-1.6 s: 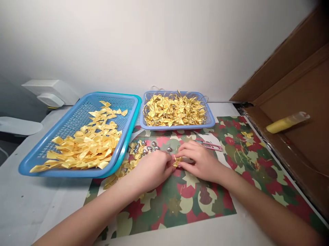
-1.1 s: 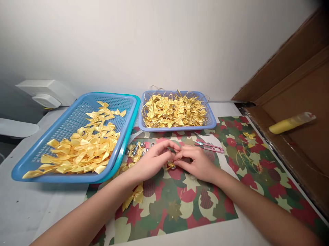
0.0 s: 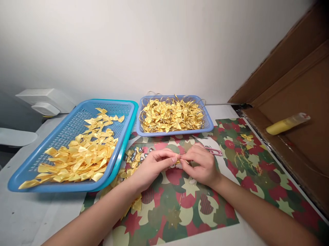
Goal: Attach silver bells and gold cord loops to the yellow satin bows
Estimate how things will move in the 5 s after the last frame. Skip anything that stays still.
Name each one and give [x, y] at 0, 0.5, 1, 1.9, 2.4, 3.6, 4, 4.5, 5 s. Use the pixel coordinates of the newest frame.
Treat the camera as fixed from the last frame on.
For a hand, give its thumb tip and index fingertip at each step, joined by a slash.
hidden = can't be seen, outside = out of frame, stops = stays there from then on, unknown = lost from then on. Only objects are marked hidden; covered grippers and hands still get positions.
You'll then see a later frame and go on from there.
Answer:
left hand: [178, 159]/[179, 161] [178, 163]/[180, 167] [179, 162]/[179, 167] [174, 160]/[172, 168] [176, 160]/[172, 170] [177, 157]/[173, 169] stops

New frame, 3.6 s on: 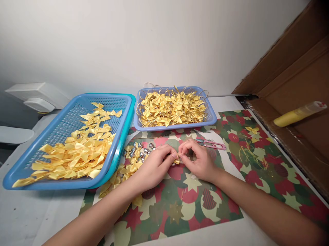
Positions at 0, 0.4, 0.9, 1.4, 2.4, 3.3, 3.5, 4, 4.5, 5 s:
left hand: [178, 152]/[174, 164] [178, 153]/[175, 164] [178, 153]/[175, 164] [178, 153]/[176, 163] [178, 153]/[175, 164] [177, 153]/[177, 162] [176, 155]/[175, 163] [174, 155]/[174, 162] [175, 157]/[173, 165] [174, 156]/[179, 157]

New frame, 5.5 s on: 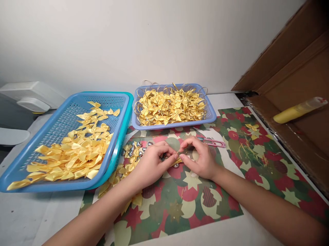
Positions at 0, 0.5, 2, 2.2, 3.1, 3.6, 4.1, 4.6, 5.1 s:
yellow satin bow with silver bell and gold loop: [178, 161] [172, 164] [174, 164] [175, 164] [174, 165] [174, 165] [174, 166] [174, 165] [175, 162]
left hand: [178, 155]/[179, 161] [175, 155]/[176, 161] [176, 151]/[177, 158] [176, 153]/[177, 158] [175, 152]/[176, 157] [174, 149]/[173, 158] [173, 148]/[173, 155] [173, 147]/[172, 155] [175, 149]/[174, 158]
right hand: [181, 154]/[183, 150] [179, 159]/[179, 163] [177, 156]/[178, 159] [177, 156]/[178, 159] [180, 159]/[179, 164] [180, 159]/[180, 164] [181, 159]/[180, 163] [181, 159]/[180, 163] [186, 151]/[186, 148]

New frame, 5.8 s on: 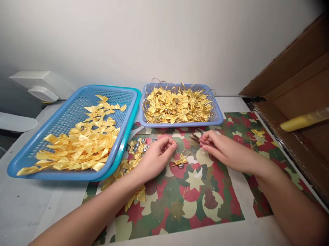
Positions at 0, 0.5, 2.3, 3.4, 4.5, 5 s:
yellow satin bow with silver bell and gold loop: [180, 162] [179, 163] [180, 160] [191, 171] [186, 156] [186, 157]
pink thread snips: [203, 142] [193, 157] [248, 136] hidden [214, 143] [214, 143]
left hand: [177, 143]/[175, 151] [177, 144]/[175, 150] [182, 165]/[177, 161] [187, 157]/[187, 156] [186, 159]/[181, 164] [186, 160]/[185, 164]
right hand: [203, 145]/[205, 146] [193, 156]/[198, 161] [237, 137]/[249, 138] [191, 162]/[191, 170] [193, 157]/[190, 160] [192, 158]/[196, 168]

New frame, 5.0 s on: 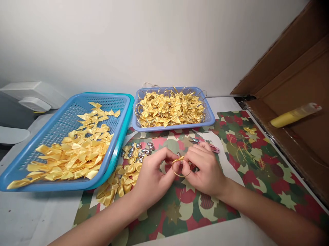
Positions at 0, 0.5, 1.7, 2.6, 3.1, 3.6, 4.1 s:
yellow satin bow with silver bell and gold loop: [179, 159] [179, 158] [180, 156] [180, 165] [182, 164] [183, 158] [178, 152]
pink thread snips: [205, 146] [205, 146] [205, 146] [205, 146] [206, 144] [202, 142] [186, 151]
left hand: [180, 162]/[179, 166] [180, 161]/[177, 164] [178, 160]/[177, 165] [176, 156]/[174, 158] [181, 166]/[185, 160] [180, 163]/[183, 166] [176, 157]/[178, 159]
right hand: [185, 160]/[189, 169] [187, 160]/[189, 166] [185, 158]/[189, 166] [186, 161]/[192, 167] [198, 147]/[203, 148] [200, 144]/[207, 145] [190, 151]/[191, 157]

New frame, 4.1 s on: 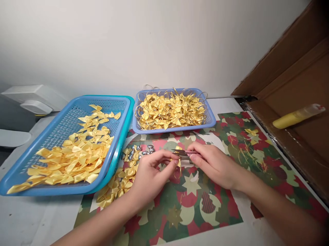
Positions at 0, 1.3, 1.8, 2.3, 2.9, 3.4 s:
yellow satin bow with silver bell and gold loop: [178, 154] [177, 153] [177, 153] [177, 153] [178, 154] [183, 160]
pink thread snips: [187, 154] [197, 148] [193, 156] [191, 157] [204, 139] [207, 138]
left hand: [177, 160]/[179, 162] [176, 157]/[174, 156] [178, 158]/[173, 151] [178, 159]/[173, 151] [176, 156]/[175, 147] [183, 161]/[177, 164]
right hand: [191, 154]/[192, 160] [200, 151]/[203, 156] [194, 158]/[196, 154] [194, 158]/[196, 157] [208, 141]/[204, 147] [197, 150]/[212, 152]

